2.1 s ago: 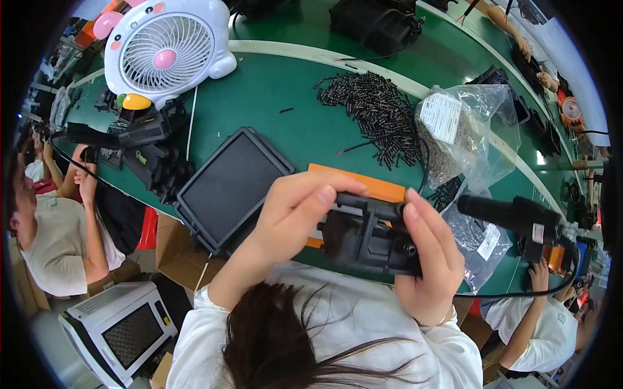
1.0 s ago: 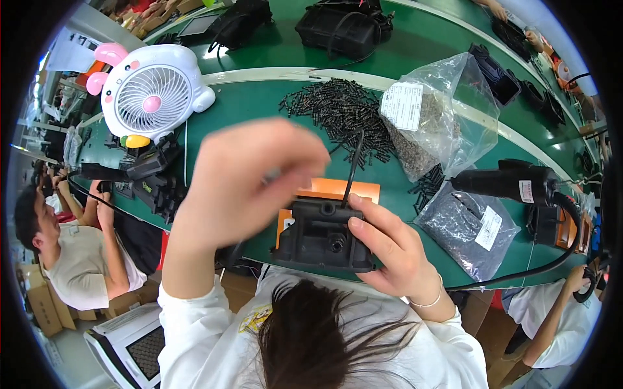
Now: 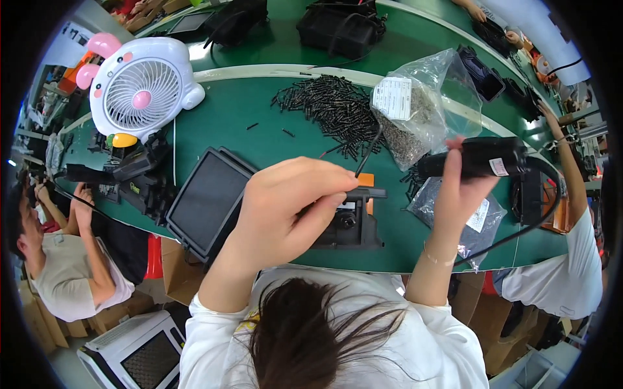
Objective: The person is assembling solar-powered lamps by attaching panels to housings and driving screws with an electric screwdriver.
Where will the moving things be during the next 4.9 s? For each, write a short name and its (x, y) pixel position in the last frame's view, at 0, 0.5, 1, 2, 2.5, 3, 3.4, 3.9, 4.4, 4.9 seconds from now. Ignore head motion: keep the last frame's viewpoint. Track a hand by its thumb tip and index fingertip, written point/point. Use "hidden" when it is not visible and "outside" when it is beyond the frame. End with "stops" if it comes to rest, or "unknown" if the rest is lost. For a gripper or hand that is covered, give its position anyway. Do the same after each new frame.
black electric screwdriver: (477, 160) (476, 144) (277, 150) (541, 215) (480, 168) stops
black solar lamp with hinged panel: (346, 222) (338, 216) (350, 214) (335, 206) (337, 227) (360, 260) (336, 279) (357, 285) (272, 151) (268, 210)
left hand: (324, 195)/(347, 170) (327, 203)/(332, 143) (333, 202)/(336, 149) (317, 181)/(321, 154) (317, 222)/(319, 207) (269, 268)/(276, 251) (246, 278)/(242, 259) (334, 250)/(366, 221) (257, 171)/(238, 96) (240, 209)/(184, 168)

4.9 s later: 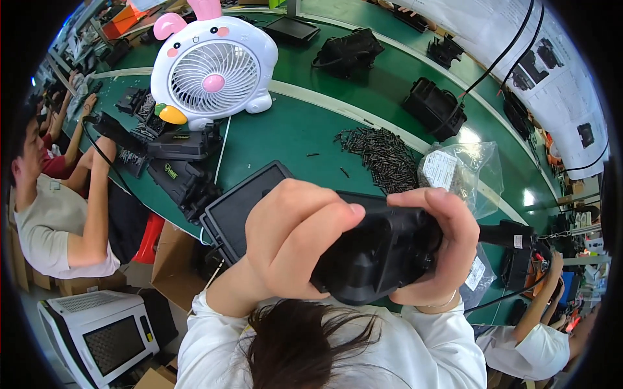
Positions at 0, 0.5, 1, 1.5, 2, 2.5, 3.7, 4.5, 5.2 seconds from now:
black solar lamp with hinged panel: (375, 248) (414, 55) (412, 79) stops
black solar panel with cable: (241, 209) (241, 209) (241, 209) (357, 201) (378, 230) (379, 231) (381, 235) (398, 239) (396, 237)
black lamp housing: (183, 144) (183, 144) (183, 144) (183, 144) (192, 128) (119, 143) (378, 269) (387, 271) (398, 278)
left hand: (364, 244)/(358, 203) (215, 215)/(186, 184) (212, 254)/(206, 252) (207, 177)/(204, 158) (198, 126)/(189, 125) (62, 185)/(71, 155) (330, 189)/(340, 175) (397, 241)/(417, 236) (394, 262)/(414, 238)
right hand: (373, 248)/(428, 186) (446, 68)/(442, 70) (347, 90)/(351, 82) (383, 221)/(391, 202) (397, 245)/(408, 236) (344, 281)/(355, 258) (398, 273)/(404, 251) (388, 276)/(421, 247) (388, 284)/(413, 255)

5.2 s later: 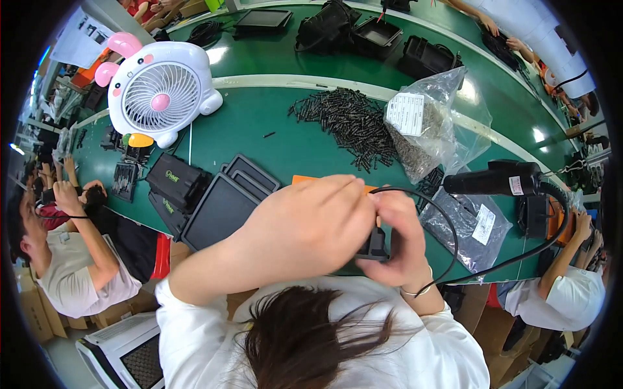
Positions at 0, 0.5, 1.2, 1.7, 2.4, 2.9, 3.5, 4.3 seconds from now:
black electric screwdriver: (494, 181) (507, 165) (488, 188) (494, 187) (528, 169) (491, 217) stops
black solar panel with cable: (345, 199) (344, 198) (357, 209) (360, 211) (365, 201) (360, 194) (425, 239) (265, 161)
black lamp housing: (372, 245) (337, 235) (349, 247) (344, 247) (357, 242) (364, 230) (302, 305) (265, 224)
left hand: (344, 228)/(360, 196) (330, 208)/(331, 173) (357, 221)/(354, 193) (363, 220)/(359, 192) (359, 206)/(358, 179) (348, 230)/(348, 215) (269, 269)/(272, 264) (252, 193)/(248, 178)
right hand: (361, 254)/(374, 216) (489, 149)/(511, 149) (585, 284)/(525, 104) (565, 301)/(509, 152) (509, 289)/(493, 113) (521, 199)/(545, 203) (488, 180)/(471, 172) (313, 243)/(275, 129)

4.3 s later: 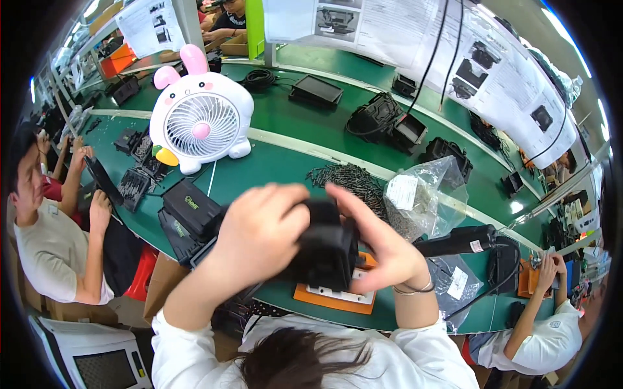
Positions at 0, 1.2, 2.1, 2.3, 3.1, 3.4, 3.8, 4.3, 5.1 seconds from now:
bunch of black solar panels with cables: (316, 92) (332, 99) (307, 110) (307, 138) (260, 198) (250, 234) (264, 218) (259, 230) (257, 234)
left hand: (294, 232)/(299, 219) (193, 306)/(195, 309) (226, 288)/(210, 272) (253, 276)/(233, 263) (248, 228)/(240, 192) (202, 264)/(217, 204) (256, 238)/(251, 214) (276, 241)/(264, 211) (200, 275)/(199, 264)
right hand: (346, 271)/(329, 188) (296, 98)/(295, 96) (333, 50)/(336, 44) (311, 79)/(324, 78) (272, 164)/(278, 151) (267, 180)/(255, 170) (277, 208)/(308, 130) (282, 140)/(244, 150) (280, 264)/(250, 245)

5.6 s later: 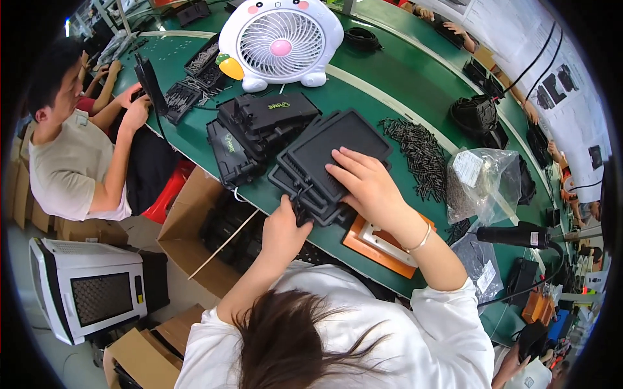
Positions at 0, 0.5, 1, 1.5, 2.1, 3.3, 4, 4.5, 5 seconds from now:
black electric screwdriver: (513, 235) (513, 235) (513, 235) (513, 235) (513, 235) (513, 235) (513, 235) (553, 240) (529, 180)
bunch of black solar panels with cables: (326, 170) (331, 152) stops
black solar panel with cable: (339, 151) (446, 230) (421, 212) (420, 198) (431, 208) (428, 212) (460, 222) (451, 217) (443, 219)
black lamp housing: (273, 115) (273, 115) (279, 106) (455, 204) (433, 247) (456, 237) (464, 236) (453, 236) (443, 243)
left hand: (309, 223)/(292, 205) (283, 241)/(272, 195) (235, 109)/(245, 95) (362, 215)/(381, 191) (417, 197)/(425, 189) (413, 172)/(415, 170) (442, 218)/(450, 210) (442, 224)/(453, 203) (434, 227)/(444, 206)
right hand: (348, 201)/(330, 166) (483, 251)/(477, 231) (451, 233)/(474, 226) (381, 269)/(427, 229) (414, 267)/(445, 247) (427, 256)/(444, 226) (494, 251)/(524, 263) (590, 280)/(596, 243) (585, 250)/(577, 185)

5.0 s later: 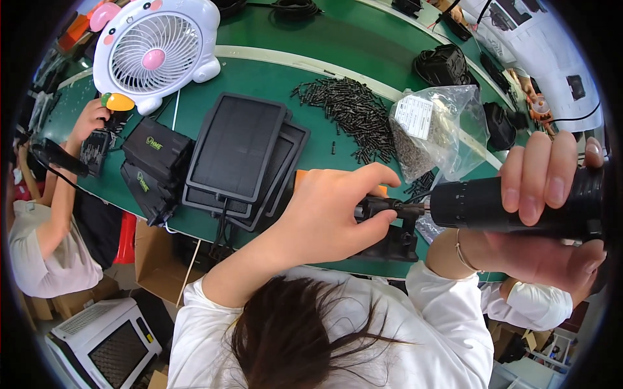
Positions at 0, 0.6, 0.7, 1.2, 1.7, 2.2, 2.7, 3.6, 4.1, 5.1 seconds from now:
black electric screwdriver: (516, 204) (513, 193) (516, 198) (546, 264) (502, 208) stops
black solar panel with cable: (385, 207) (395, 209) (396, 208) (375, 198) (430, 221) (438, 219) (377, 199) (339, 20) (339, 20) hidden
black lamp housing: (387, 243) (394, 238) (394, 238) (374, 228) (433, 280) (353, 297) (369, 259) (334, 31) (334, 31) hidden
black solar panel with cable: (237, 146) (237, 146) (237, 146) (237, 146) (237, 146) (237, 146) (237, 146) (221, 145) (380, 194) (374, 205)
black lamp housing: (158, 148) (158, 148) (158, 148) (158, 148) (158, 148) (158, 148) (158, 148) (158, 148) (158, 146) (366, 260)
left hand: (377, 215)/(386, 186) (381, 217)/(393, 181) (383, 215)/(395, 181) (321, 191)/(318, 162) (401, 272)/(418, 262) (335, 272)/(335, 269) (329, 241)/(354, 217) (222, 209)/(216, 204) (181, 160)/(172, 155) (351, 186)/(354, 177)
right hand: (592, 272)/(585, 159) (588, 250)/(574, 102) (595, 240)/(575, 112) (582, 258)/(575, 232) (466, 204)/(458, 206) (468, 162)/(439, 152) (400, 207)/(339, 157) (288, 183)/(242, 117) (405, 216)/(416, 197) (396, 257)/(405, 226)

